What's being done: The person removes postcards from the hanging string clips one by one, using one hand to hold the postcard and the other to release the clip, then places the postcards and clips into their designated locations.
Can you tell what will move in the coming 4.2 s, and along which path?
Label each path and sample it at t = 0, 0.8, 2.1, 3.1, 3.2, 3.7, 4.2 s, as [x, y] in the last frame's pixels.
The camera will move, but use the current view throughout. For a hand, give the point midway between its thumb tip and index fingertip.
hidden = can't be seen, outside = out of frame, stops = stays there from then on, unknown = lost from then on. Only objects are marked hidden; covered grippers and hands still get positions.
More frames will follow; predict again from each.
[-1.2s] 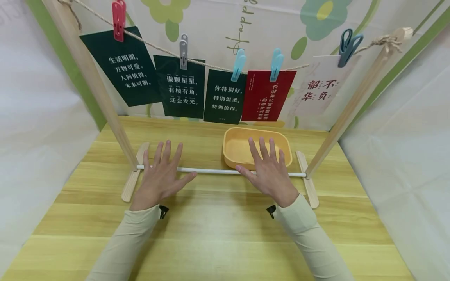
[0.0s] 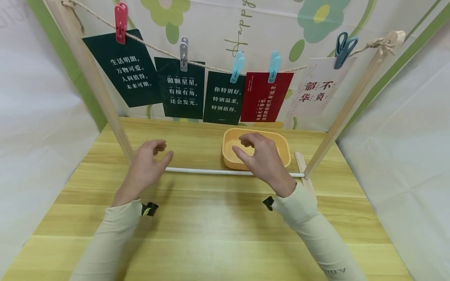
left hand: [167, 148] [146, 123] [117, 108] [107, 108] [107, 109] [112, 112] [115, 113]
right hand: [235, 145] [221, 133] [196, 109] [154, 60] [150, 53] [138, 24] [129, 12]

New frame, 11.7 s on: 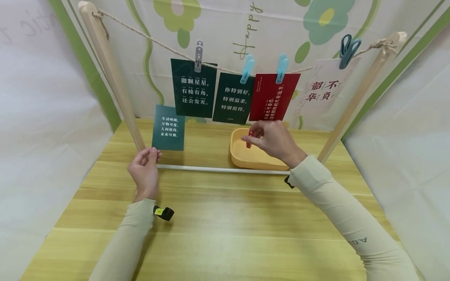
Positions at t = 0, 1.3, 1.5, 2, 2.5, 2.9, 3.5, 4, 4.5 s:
dark green postcard with four text lines: [169, 129] [172, 141] [171, 143] [175, 144] [177, 145] [179, 146] [180, 148] stops
red clothespin: [250, 139] [251, 144] [252, 145] [253, 145] [254, 146] [253, 148] [249, 153] [240, 155] [240, 155]
left hand: [153, 147] [159, 154] [159, 154] [162, 155] [163, 155] [163, 157] [161, 159] [166, 155] [168, 153]
right hand: [246, 137] [248, 145] [248, 146] [248, 147] [249, 148] [249, 149] [249, 147] [248, 145] [246, 145]

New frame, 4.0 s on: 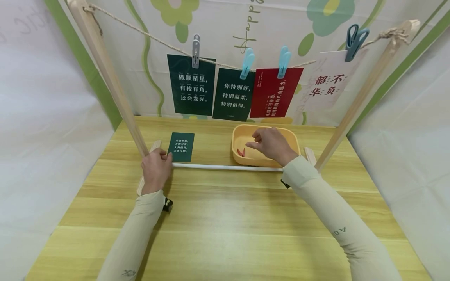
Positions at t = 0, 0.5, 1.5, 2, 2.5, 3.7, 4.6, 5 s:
left hand: [166, 153] [169, 151] [172, 147] [172, 147] [172, 145] [174, 130] [173, 121] [173, 118]
right hand: [250, 142] [247, 142] [243, 142] [242, 144] [241, 143] [236, 134] [232, 129] [230, 126]

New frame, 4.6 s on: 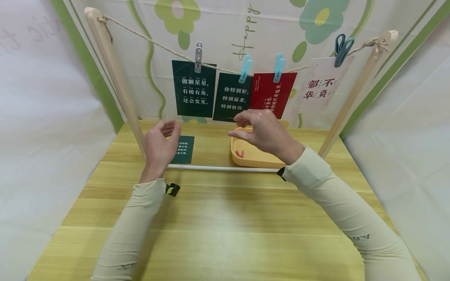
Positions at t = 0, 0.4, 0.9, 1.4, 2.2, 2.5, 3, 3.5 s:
left hand: [176, 123] [176, 120] [176, 117] [177, 113] [177, 111] [177, 111] stops
right hand: [231, 130] [230, 127] [229, 124] [226, 115] [221, 97] [218, 86] [213, 69] [209, 53]

